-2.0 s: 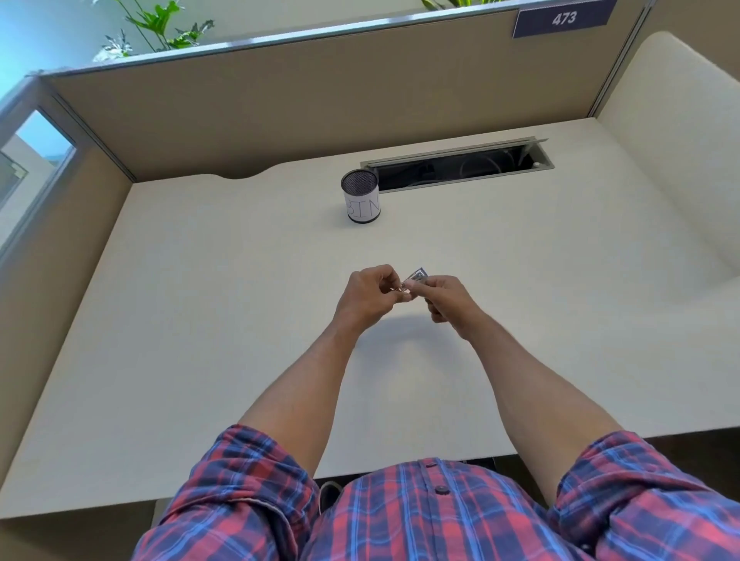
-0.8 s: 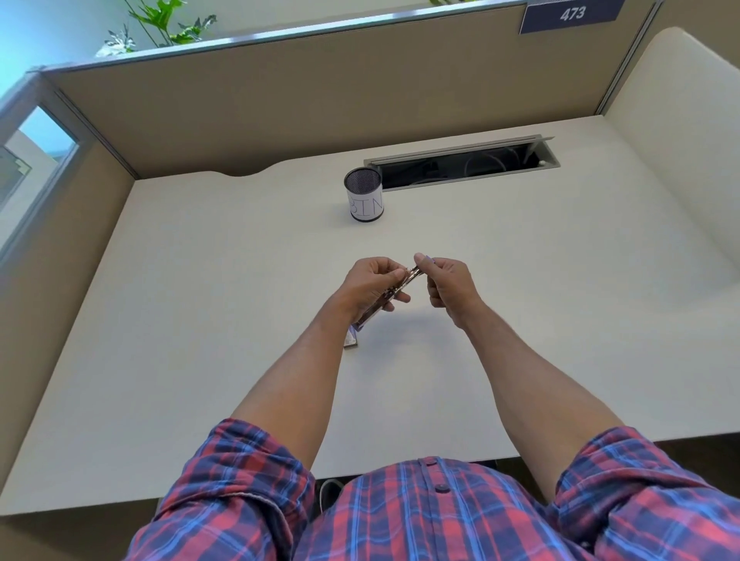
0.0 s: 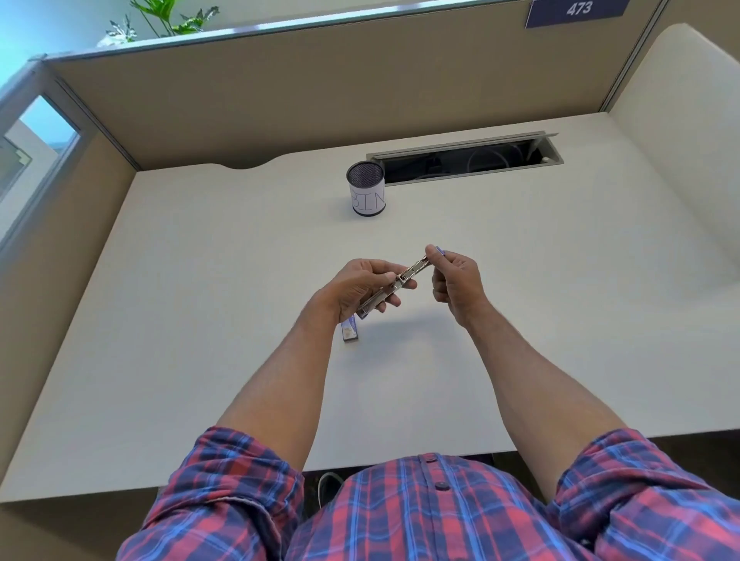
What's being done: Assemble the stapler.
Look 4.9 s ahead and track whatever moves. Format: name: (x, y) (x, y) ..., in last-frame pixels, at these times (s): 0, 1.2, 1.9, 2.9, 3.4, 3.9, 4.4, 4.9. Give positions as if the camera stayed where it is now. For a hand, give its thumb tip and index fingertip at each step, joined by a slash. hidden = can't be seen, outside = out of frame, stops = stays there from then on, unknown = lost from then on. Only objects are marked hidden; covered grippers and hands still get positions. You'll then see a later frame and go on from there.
small blue and silver stapler: (399, 283) (401, 275) (402, 277) (404, 282) (410, 279) (415, 275) stops
left hand: (395, 279)/(409, 274) (400, 276)/(405, 278) (393, 283)/(399, 281) (396, 295)/(398, 282) (395, 290)/(401, 294) (412, 273)/(408, 300) (409, 270)/(415, 298) (418, 270)/(411, 304)
right hand: (426, 246)/(433, 267) (411, 253)/(418, 270) (404, 274)/(406, 275) (429, 265)/(422, 276) (428, 265)/(416, 279) (425, 265)/(421, 285) (434, 263)/(441, 281) (423, 269)/(425, 286)

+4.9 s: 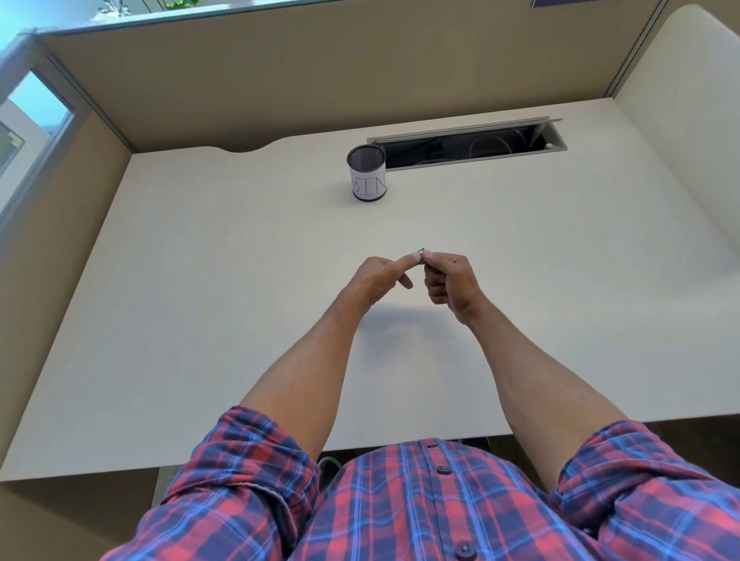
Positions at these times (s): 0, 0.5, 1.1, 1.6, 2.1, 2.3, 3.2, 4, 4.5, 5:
small blue and silver stapler: (419, 256) (410, 259) (407, 256) (417, 258) (410, 268) (410, 268) (413, 265) (401, 271) (396, 277) (389, 275)
left hand: (419, 254)/(411, 289) (406, 261)/(406, 288) (396, 261)/(396, 265) (401, 258)/(406, 263) (399, 281)/(403, 269) (401, 282)/(401, 269) (403, 265)/(398, 272) (388, 278)/(390, 279) (384, 280)/(385, 282) (389, 275)/(387, 275)
right hand: (424, 253)/(426, 271) (416, 252)/(405, 270) (416, 249)/(415, 271) (426, 254)/(423, 264) (426, 260)/(427, 271) (423, 260)/(428, 270) (441, 252)/(448, 268) (457, 266)/(447, 255) (412, 255)/(409, 250) (403, 270)/(401, 264)

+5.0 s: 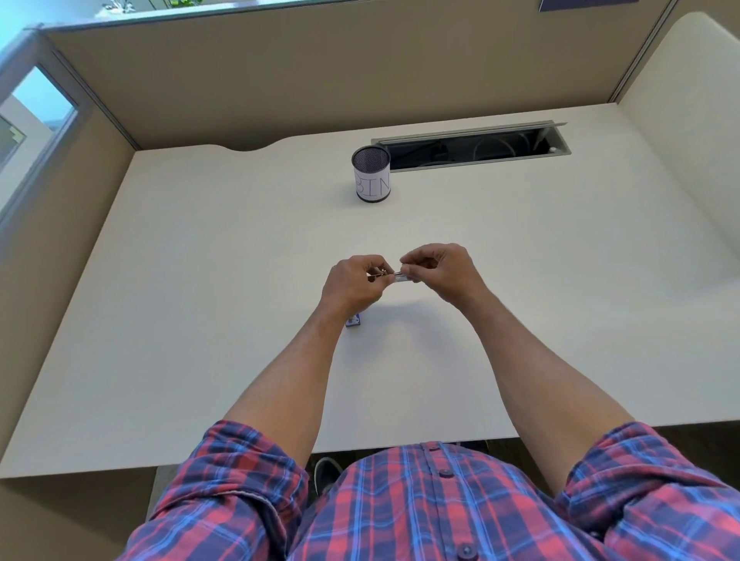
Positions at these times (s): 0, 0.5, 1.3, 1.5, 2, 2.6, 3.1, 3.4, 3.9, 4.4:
small blue and silver stapler: (393, 276) (390, 268) (392, 254) (389, 255) (390, 255) (396, 257) (403, 274) stops
left hand: (393, 276)/(392, 277) (396, 272)/(394, 271) (381, 255)/(386, 251) (377, 254)/(384, 249) (379, 254)/(385, 250) (377, 252)/(382, 247) (381, 266)/(392, 265) (391, 264)/(394, 268) (402, 276)/(394, 277) (399, 281)/(393, 277)
right hand: (407, 272)/(406, 265) (401, 273)/(399, 268) (397, 254)/(397, 247) (393, 254)/(393, 247) (396, 256)/(395, 246) (410, 264)/(407, 250) (413, 284)/(411, 274) (412, 281)/(411, 270) (410, 275)/(414, 253) (415, 274)/(418, 258)

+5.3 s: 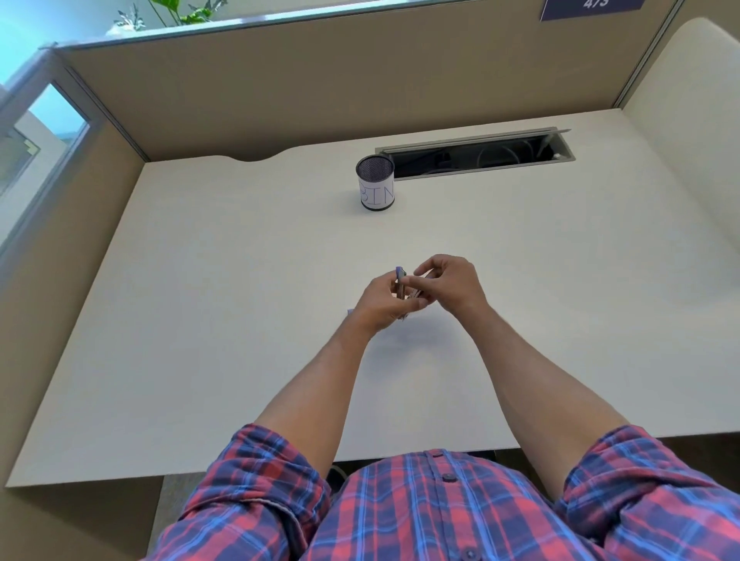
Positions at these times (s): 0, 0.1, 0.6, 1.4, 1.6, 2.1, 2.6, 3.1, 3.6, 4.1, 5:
small blue and silver stapler: (402, 286) (402, 286) (403, 278) (418, 287) (415, 299) (414, 308) (419, 317) (417, 317) (427, 322) (428, 302) (431, 316)
left hand: (421, 305)/(414, 297) (415, 303)/(416, 291) (406, 297)/(410, 300) (413, 303)/(411, 300) (416, 309)/(411, 310) (415, 319)/(413, 321) (421, 327)/(416, 329) (421, 322)/(420, 328) (423, 327)/(426, 335) (375, 308)/(352, 295) (368, 309)/(347, 302)
right hand: (402, 282)/(418, 280) (398, 280)/(413, 281) (403, 273)/(416, 266) (409, 274)/(413, 288) (403, 290)/(409, 295) (401, 291)/(408, 304) (406, 299)/(423, 319) (401, 295)/(420, 317) (413, 302)/(431, 318) (420, 302)/(438, 313) (441, 281)/(452, 301)

